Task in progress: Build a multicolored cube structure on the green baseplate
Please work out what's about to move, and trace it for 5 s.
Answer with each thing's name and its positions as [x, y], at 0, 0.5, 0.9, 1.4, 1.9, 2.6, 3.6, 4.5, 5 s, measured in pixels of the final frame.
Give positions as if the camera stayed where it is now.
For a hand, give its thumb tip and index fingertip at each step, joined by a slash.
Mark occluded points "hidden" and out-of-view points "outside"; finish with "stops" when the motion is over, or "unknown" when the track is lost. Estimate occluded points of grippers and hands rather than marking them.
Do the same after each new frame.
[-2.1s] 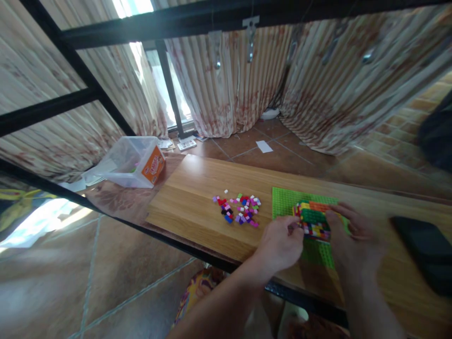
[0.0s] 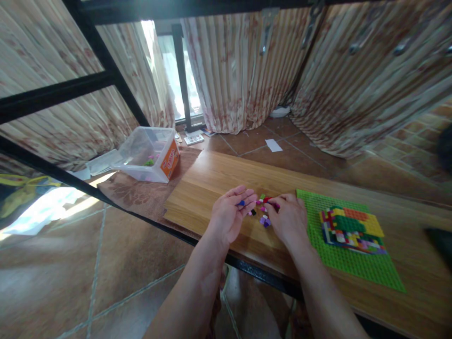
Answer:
small blue brick: [242, 203] [244, 204] [296, 211] [384, 222] [353, 224] [351, 227] hidden hidden hidden
small blue brick: [240, 205] [240, 205] hidden hidden hidden hidden [332, 231] [311, 222] [301, 217]
left hand: [243, 198]/[244, 188] [247, 196]/[249, 189] [255, 199]/[254, 187] [279, 206]/[278, 197] [293, 210]/[292, 200] [293, 212]/[295, 203] [351, 241]/[354, 202] [285, 198]/[289, 206] [300, 213]/[307, 210]
right hand: [266, 202]/[266, 203] [264, 204]/[264, 207] [287, 198]/[283, 197] [391, 225]/[383, 219] [366, 231]/[353, 221] [362, 220]/[360, 210] [351, 229]/[338, 222] [288, 220]/[279, 219] [300, 219]/[291, 214]

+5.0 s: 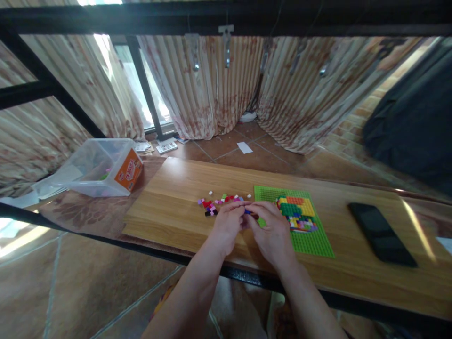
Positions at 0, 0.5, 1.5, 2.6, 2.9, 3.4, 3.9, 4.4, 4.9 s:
small blue brick: [248, 212] [304, 218] [304, 212] [304, 217] stops
small black brick: [208, 214] [208, 214] [208, 214] [208, 214] [208, 214] hidden hidden hidden [229, 221]
left hand: [249, 208]/[254, 205] [265, 207]/[266, 212] [271, 215]/[271, 213] [195, 212]/[204, 200] [200, 214]/[210, 208] [212, 222]/[222, 215] [216, 226]/[223, 222] [219, 225]/[224, 224] [215, 223]/[222, 220]
right hand: [248, 214]/[241, 210] [306, 218]/[304, 217] [302, 214]/[306, 211] [230, 214]/[226, 214] [221, 221]/[220, 214] [230, 218]/[228, 212] [227, 222]/[225, 220] [248, 214]/[248, 213] [234, 220]/[231, 218]

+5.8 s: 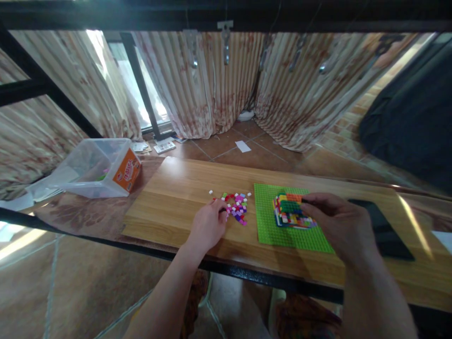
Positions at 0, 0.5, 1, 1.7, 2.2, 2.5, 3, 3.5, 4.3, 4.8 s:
small black brick: [304, 201] [313, 212] [312, 212] [308, 211] [309, 213] stops
small black brick: hidden [235, 210] [238, 210] [256, 215] [291, 219] [303, 220] [319, 216] [314, 213] stops
left hand: [224, 213]/[229, 214] [239, 212]/[243, 210] [241, 213]/[247, 212] [257, 219]/[260, 213] [293, 218]/[292, 217] [308, 219]/[304, 221] [288, 206]/[290, 208] [290, 211]/[291, 210] [252, 191]/[251, 190] [215, 208]/[219, 210]
right hand: [301, 204]/[302, 200] [318, 216]/[312, 203] [314, 214]/[316, 203] [309, 206]/[309, 207] [312, 218]/[308, 212] [305, 225]/[299, 221] [324, 219]/[319, 218] [315, 214]/[317, 214] [332, 211]/[334, 213] [250, 230]/[247, 227]

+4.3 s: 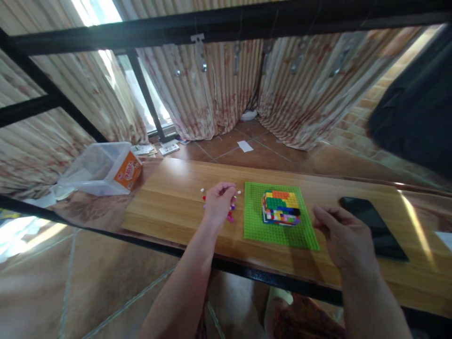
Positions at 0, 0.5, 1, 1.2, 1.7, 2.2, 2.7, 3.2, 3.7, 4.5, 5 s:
left hand: [236, 189]/[236, 188] [205, 206]/[209, 207] [203, 212]/[210, 208] [205, 212]/[212, 212] [207, 208]/[211, 208] [211, 209]/[213, 205] [206, 203]/[207, 197] [217, 212]/[225, 210] [219, 210]/[225, 211] [225, 198]/[224, 202] [236, 203]/[233, 206]
right hand: [312, 208]/[317, 211] [233, 226]/[232, 224] [232, 217]/[230, 217] [234, 215]/[232, 216] [234, 214]/[235, 215] [228, 212]/[224, 210] [231, 216]/[224, 212] [229, 216]/[226, 215] [232, 214]/[230, 212] [231, 209]/[229, 201] [233, 208]/[233, 201]

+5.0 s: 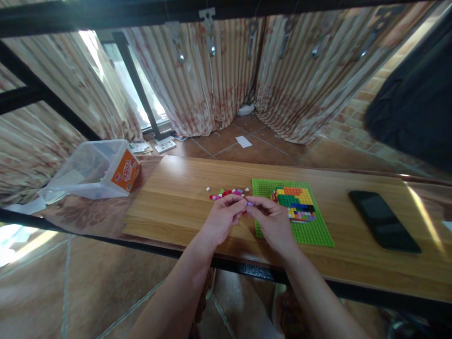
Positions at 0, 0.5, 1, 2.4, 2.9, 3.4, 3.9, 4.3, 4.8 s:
small lilac brick: [250, 203] [255, 209] [318, 213] stops
small lilac brick: hidden hidden hidden hidden [275, 216] [284, 221] [311, 212] stops
small lilac brick: hidden hidden hidden hidden [268, 224] [271, 229] [258, 221] stops
left hand: [251, 202]/[246, 205] [255, 205]/[248, 209] [240, 204]/[244, 205] [258, 204]/[257, 206] [261, 194]/[282, 205] [277, 205]/[289, 211] [270, 205]/[276, 210] stops
right hand: [247, 207]/[245, 200] [253, 212]/[250, 208] [320, 215]/[320, 212] [315, 212]/[318, 211] [290, 223]/[285, 216] [290, 224]/[285, 221] [318, 216]/[310, 213] [315, 215]/[307, 211] [313, 215]/[315, 210]

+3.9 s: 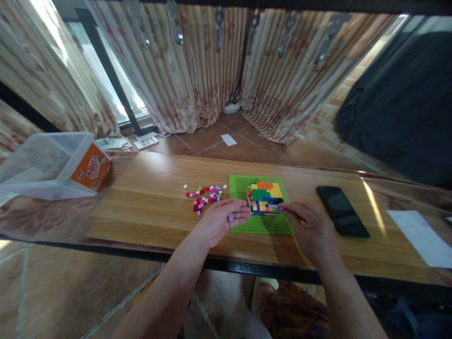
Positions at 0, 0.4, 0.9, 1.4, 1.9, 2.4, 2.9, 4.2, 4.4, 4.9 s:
small lilac brick: [231, 218] [229, 217] [229, 217] [230, 218] [233, 214] [248, 218] [272, 205] [279, 208] stops
left hand: [242, 202]/[248, 205] [241, 202]/[246, 204] [242, 202]/[245, 205] [242, 201]/[246, 204] [236, 192]/[249, 199] [241, 190]/[264, 198] [263, 210]/[270, 210] [290, 229]/[279, 206] stops
right hand: [286, 210]/[280, 208] [283, 210]/[278, 206] [282, 210]/[284, 205] [281, 208]/[285, 204] [289, 205]/[291, 202] [250, 222]/[247, 216] [273, 211]/[273, 205] [280, 212]/[278, 205] [284, 207]/[283, 201] [279, 204]/[280, 201]

